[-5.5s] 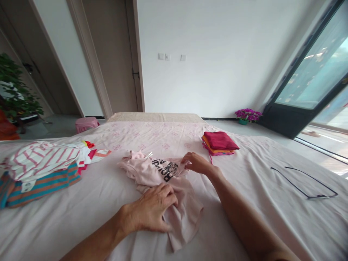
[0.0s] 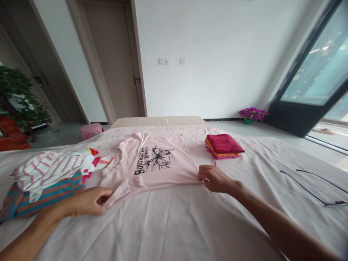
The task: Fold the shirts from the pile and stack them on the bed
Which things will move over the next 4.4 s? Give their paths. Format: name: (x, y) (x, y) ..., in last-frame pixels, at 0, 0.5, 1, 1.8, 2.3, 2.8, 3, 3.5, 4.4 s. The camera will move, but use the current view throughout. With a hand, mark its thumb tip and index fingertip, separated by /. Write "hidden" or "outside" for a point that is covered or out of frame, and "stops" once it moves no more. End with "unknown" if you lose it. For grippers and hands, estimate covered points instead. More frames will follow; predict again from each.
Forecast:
right hand: (210, 181)/(201, 183) (193, 169)/(188, 168) (175, 164)/(176, 155) (182, 166)/(184, 157) stops

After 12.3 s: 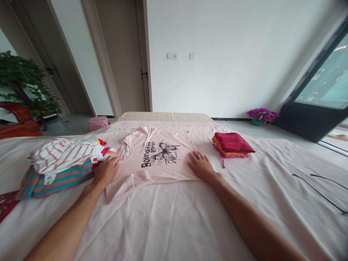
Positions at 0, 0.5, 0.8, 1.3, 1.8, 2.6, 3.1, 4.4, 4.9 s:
left hand: (118, 163)/(122, 160) (117, 162)/(122, 159) (117, 162)/(122, 159) (117, 163)/(123, 160) (117, 162)/(123, 159) (117, 162)/(123, 159) (117, 163)/(123, 159) (131, 169)/(131, 158) (132, 169)/(136, 160)

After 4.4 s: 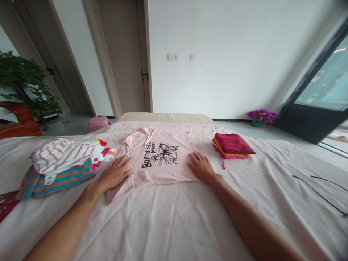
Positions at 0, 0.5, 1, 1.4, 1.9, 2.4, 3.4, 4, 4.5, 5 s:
pink T-shirt with black print: (161, 158) (161, 158) (161, 158) (161, 158) (161, 158) (160, 156) (159, 150) (163, 162) stops
left hand: (131, 170)/(132, 159) (132, 170)/(137, 161) (134, 169)/(140, 164) (131, 170)/(132, 171) (127, 183)/(126, 183) (130, 158)/(131, 157) (125, 167)/(130, 162) (120, 176)/(122, 169) (129, 153)/(129, 154) (128, 156)/(124, 160)
right hand: (189, 163)/(190, 155) (189, 163)/(190, 155) (189, 163)/(190, 155) (189, 163)/(190, 155) (189, 163)/(187, 157) (195, 171)/(190, 170) (196, 161)/(189, 160) (206, 171)/(199, 172) (186, 168)/(181, 169) (186, 168)/(180, 170)

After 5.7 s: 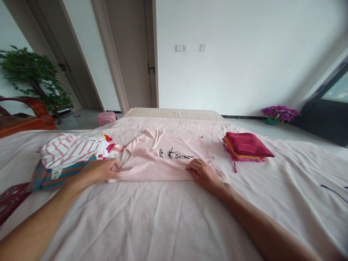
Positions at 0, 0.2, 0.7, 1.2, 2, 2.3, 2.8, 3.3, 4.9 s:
left hand: (120, 174)/(117, 169) (141, 158)/(136, 150) (144, 146)/(145, 140) (129, 159)/(126, 157) (149, 158)/(152, 159) (160, 156)/(163, 153) (157, 157)/(157, 147) (144, 165)/(146, 155) unknown
right hand: (192, 170)/(187, 171) (192, 170)/(187, 171) (192, 170)/(187, 172) (199, 164)/(193, 160) (201, 161)/(196, 160) (201, 161)/(195, 159) (201, 162)/(195, 159) (201, 162)/(195, 159) (198, 162)/(195, 155)

